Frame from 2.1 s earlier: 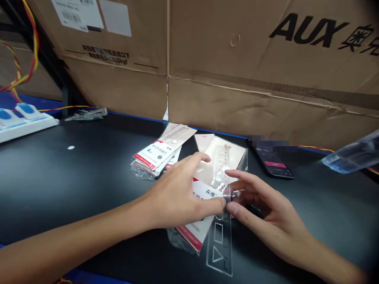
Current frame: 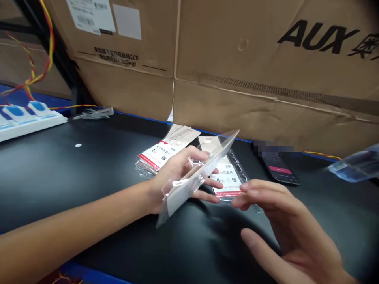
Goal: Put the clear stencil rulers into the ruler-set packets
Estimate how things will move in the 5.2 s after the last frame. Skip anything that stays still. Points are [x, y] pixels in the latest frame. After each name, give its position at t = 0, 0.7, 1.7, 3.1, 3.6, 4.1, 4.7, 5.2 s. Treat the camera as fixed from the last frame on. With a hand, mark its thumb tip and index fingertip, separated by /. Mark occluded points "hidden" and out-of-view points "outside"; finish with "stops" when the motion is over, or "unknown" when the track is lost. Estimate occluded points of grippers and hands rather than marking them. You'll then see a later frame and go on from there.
ruler-set packet with red and white label: [197, 177] [220, 209] [219, 215] [158, 153] [168, 156] [172, 148] [166, 149] [166, 149]
clear stencil ruler: [201, 170] [218, 191] [215, 192] [163, 135] hidden hidden hidden hidden
ruler-set packet with red and white label: [223, 174] [223, 174] [223, 174] [223, 174] [227, 169] [228, 184] [234, 207] [224, 210]
left hand: [214, 157]/[217, 158] [242, 217]/[238, 192] [243, 218]/[240, 197] [179, 141]/[169, 124] [182, 150]/[179, 130] [183, 155]/[181, 140] [225, 221]/[223, 197] [220, 221]/[211, 202]
right hand: [251, 226]/[251, 197] [241, 205]/[237, 186] [245, 208]/[242, 169] [237, 200]/[228, 183] [238, 203]/[230, 189] [241, 212]/[234, 210] [237, 227]/[233, 202] [241, 209]/[234, 199]

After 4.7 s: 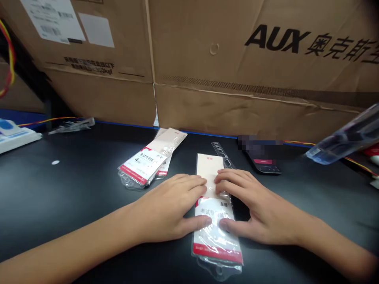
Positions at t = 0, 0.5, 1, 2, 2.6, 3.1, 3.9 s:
ruler-set packet with red and white label: [214, 207] [205, 212] [207, 214] [197, 221] [201, 221] [199, 223] [202, 222]
clear stencil ruler: [226, 163] [226, 163] [230, 170] [242, 194] [239, 198] [245, 204] [255, 213]
left hand: [212, 221]/[210, 197] [208, 221]/[199, 204] [207, 228]/[221, 222] [226, 275]/[212, 247] [226, 274]/[213, 249] [224, 273]/[210, 249] [223, 248]/[223, 227]
right hand: [225, 225]/[219, 200] [227, 206]/[220, 197] [230, 187]/[225, 182] [240, 198]/[229, 180] [250, 210]/[237, 197] unknown

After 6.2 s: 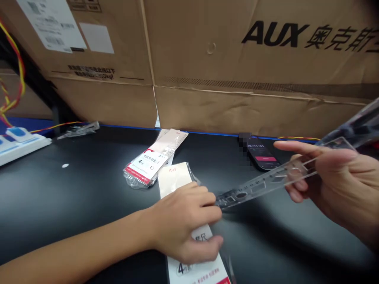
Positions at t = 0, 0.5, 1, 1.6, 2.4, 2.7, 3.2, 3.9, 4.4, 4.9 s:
ruler-set packet with red and white label: [188, 222] [186, 219] [186, 218] [189, 219] [191, 217] [191, 217] [190, 216] [191, 198] [190, 189] [207, 190]
clear stencil ruler: [284, 175] hidden hidden [226, 196] [217, 209] [195, 207] [170, 177] hidden hidden hidden
left hand: [217, 238]/[205, 229] [214, 224]/[204, 219] [215, 226]/[199, 223] [219, 226]/[207, 225] [221, 225]/[228, 211] [222, 221]/[216, 220] [222, 220]/[209, 223] [229, 215]/[203, 214] [216, 203]/[208, 203] [198, 182]/[211, 164]

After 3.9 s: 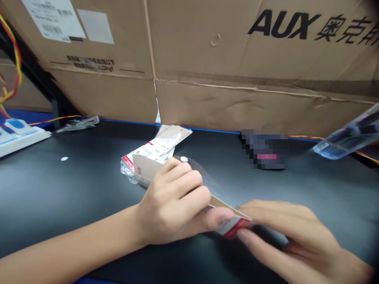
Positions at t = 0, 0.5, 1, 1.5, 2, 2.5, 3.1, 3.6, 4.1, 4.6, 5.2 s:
ruler-set packet with red and white label: [191, 193] [191, 184] [209, 186] [211, 198] [217, 232] [220, 232] [216, 234] [217, 226] [204, 175] [198, 163] [190, 148]
clear stencil ruler: hidden hidden hidden [201, 209] [215, 258] [218, 253] [214, 252] [216, 246] [214, 183] [209, 164] [201, 161]
left hand: [230, 211]/[203, 210] [216, 199]/[208, 198] [198, 177]/[213, 159] [202, 190]/[202, 186] [219, 220]/[224, 203] [224, 219]/[230, 215] [222, 216]/[224, 209] [223, 210]/[223, 205] [212, 179]/[200, 149] [213, 203]/[217, 180] [235, 252]/[247, 196]
right hand: [244, 234]/[231, 229] [248, 208]/[238, 194] [255, 193]/[252, 182] [253, 180]/[247, 172] [249, 180]/[243, 171] [251, 179]/[247, 176] [248, 181]/[245, 177] [247, 177]/[245, 160] [233, 211]/[223, 201] [235, 227]/[225, 212] [251, 196]/[232, 190]

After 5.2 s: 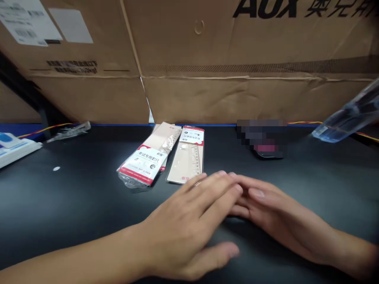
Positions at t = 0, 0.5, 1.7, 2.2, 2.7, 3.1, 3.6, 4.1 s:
left hand: [236, 251]/[244, 190] [247, 239]/[276, 209] [233, 188]/[217, 149] [214, 156]/[213, 153] [208, 145]/[208, 141] [207, 145]/[205, 142] [207, 147]/[204, 145] [207, 147]/[204, 145]

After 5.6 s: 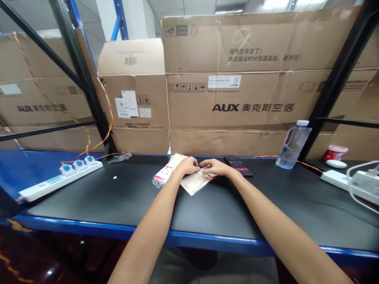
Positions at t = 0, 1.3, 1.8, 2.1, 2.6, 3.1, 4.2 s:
left hand: [198, 170]/[198, 169] [196, 174]/[206, 171] [198, 173]/[206, 172] [198, 173]/[206, 172] [200, 171]/[208, 167] [200, 168]/[198, 162] [207, 173]/[204, 167]
right hand: [204, 173]/[199, 167] [201, 176]/[201, 174] [201, 177]/[201, 175] [199, 175]/[203, 174] [200, 173]/[200, 169] unknown

